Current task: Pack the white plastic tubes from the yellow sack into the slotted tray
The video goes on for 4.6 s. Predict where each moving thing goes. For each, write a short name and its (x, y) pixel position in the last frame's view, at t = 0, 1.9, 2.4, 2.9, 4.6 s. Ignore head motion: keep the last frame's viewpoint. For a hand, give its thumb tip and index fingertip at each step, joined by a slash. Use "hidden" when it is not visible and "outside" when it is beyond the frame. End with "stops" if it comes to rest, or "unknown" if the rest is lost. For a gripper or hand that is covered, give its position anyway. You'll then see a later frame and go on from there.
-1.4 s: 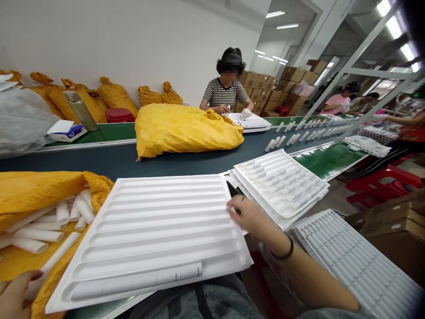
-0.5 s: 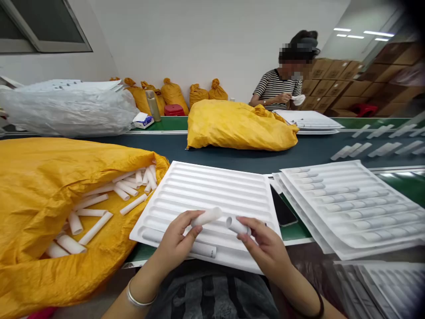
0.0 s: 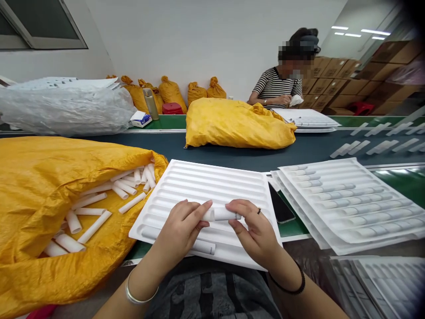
white plastic tube: (205, 214) (319, 185) hidden hidden hidden
short white printed tube cap: (228, 214) (336, 189) hidden hidden hidden
short white printed tube cap: (205, 247) (205, 247) (205, 247) (211, 244) (231, 224)
right hand: (234, 221)/(227, 209) (309, 186)/(313, 185) (230, 242)/(223, 232) (221, 250)/(216, 242) (232, 229)/(224, 215)

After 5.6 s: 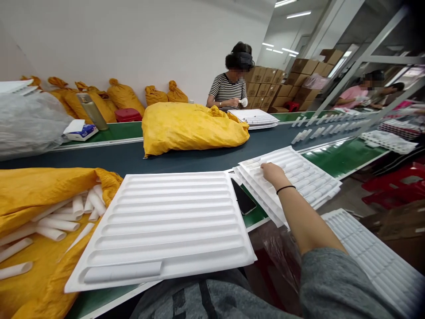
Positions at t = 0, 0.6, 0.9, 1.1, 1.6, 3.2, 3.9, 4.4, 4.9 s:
white plastic tube: hidden (58, 236) (87, 232) (115, 228) (146, 227) (165, 238) (256, 159) hidden hidden
short white printed tube cap: (149, 269) (158, 270) (158, 251) (171, 217) (179, 213) (178, 227) hidden hidden hidden
right hand: (259, 170)/(262, 168) (157, 281)/(154, 268) (160, 258)/(159, 250) (174, 225)/(164, 214) (191, 216)/(173, 209) (186, 220)/(181, 213) (246, 164)/(248, 161) (130, 286)/(138, 268) (126, 271)/(127, 262)

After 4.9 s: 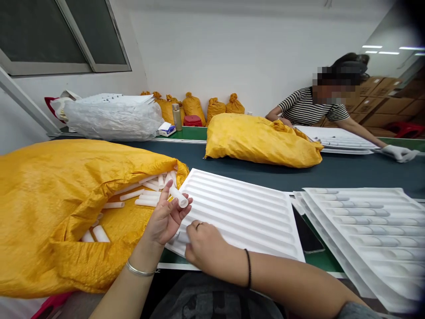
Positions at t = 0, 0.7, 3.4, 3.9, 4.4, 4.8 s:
white plastic tube: (178, 197) (194, 208) (288, 164) (279, 168) (275, 167) (275, 167)
short white printed tube cap: (186, 237) (222, 207) hidden (274, 175) (270, 174) (270, 174)
left hand: (181, 199)/(172, 182) (203, 208)/(197, 200) unknown
right hand: (190, 242)/(190, 236) (234, 214)/(222, 199) (277, 167)/(280, 166) (272, 176)/(276, 177) (189, 239)/(189, 240) (171, 255)/(170, 250)

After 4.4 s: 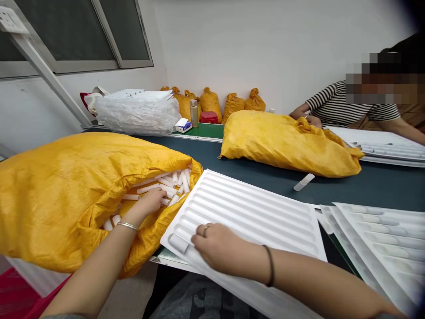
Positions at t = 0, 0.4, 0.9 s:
white plastic tube: (166, 191) (166, 194) (187, 204)
short white printed tube cap: (179, 243) (177, 244) (211, 208)
left hand: (162, 200)/(166, 199) (168, 198)/(168, 187) (180, 201)/(177, 194)
right hand: (200, 244)/(200, 245) (181, 256)/(180, 251) (218, 214)/(212, 202)

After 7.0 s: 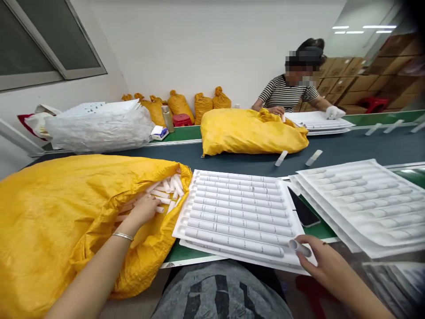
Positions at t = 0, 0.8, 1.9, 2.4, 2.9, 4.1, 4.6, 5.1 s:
white plastic tube: hidden (231, 211) (261, 170) (267, 149) (276, 156) stops
short white printed tube cap: (300, 248) (267, 208) (275, 168) (264, 155) (273, 162) stops
white plastic tube: hidden hidden hidden hidden (164, 201) (228, 205) (234, 204) (234, 208)
short white printed tube cap: hidden hidden hidden hidden (272, 181) (250, 200) (254, 201) (252, 205)
right hand: (299, 251)/(295, 241) (261, 213)/(254, 200) (259, 192)/(256, 186) (261, 164)/(263, 163) (275, 182)/(270, 184) (256, 205)/(250, 195) (257, 201)/(250, 196) (255, 201)/(250, 204)

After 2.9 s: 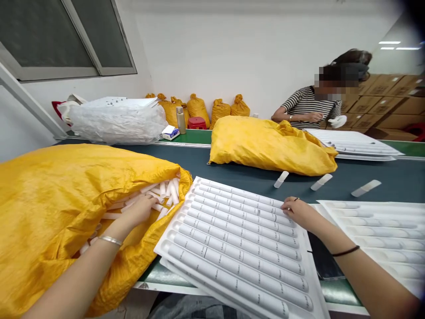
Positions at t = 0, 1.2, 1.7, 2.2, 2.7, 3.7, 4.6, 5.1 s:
white plastic tube: (155, 206) (219, 233) (227, 235) (228, 238) (220, 240) (219, 237) (223, 242) (289, 176)
short white printed tube cap: (284, 206) (249, 234) (254, 237) (251, 240) (250, 238) (244, 235) (245, 239) (282, 178)
left hand: (153, 205)/(160, 204) (221, 242)/(226, 226) (221, 241)/(231, 229) (221, 246)/(231, 233) (226, 247)/(231, 238) (225, 243)/(228, 230) (232, 255)/(235, 224) (150, 200)/(148, 199)
right hand: (287, 209)/(281, 210) (256, 242)/(250, 227) (258, 238)/(250, 227) (256, 236)/(249, 236) (257, 245)/(247, 230) (249, 236)/(240, 227) (248, 242)/(239, 232) (278, 181)/(279, 179)

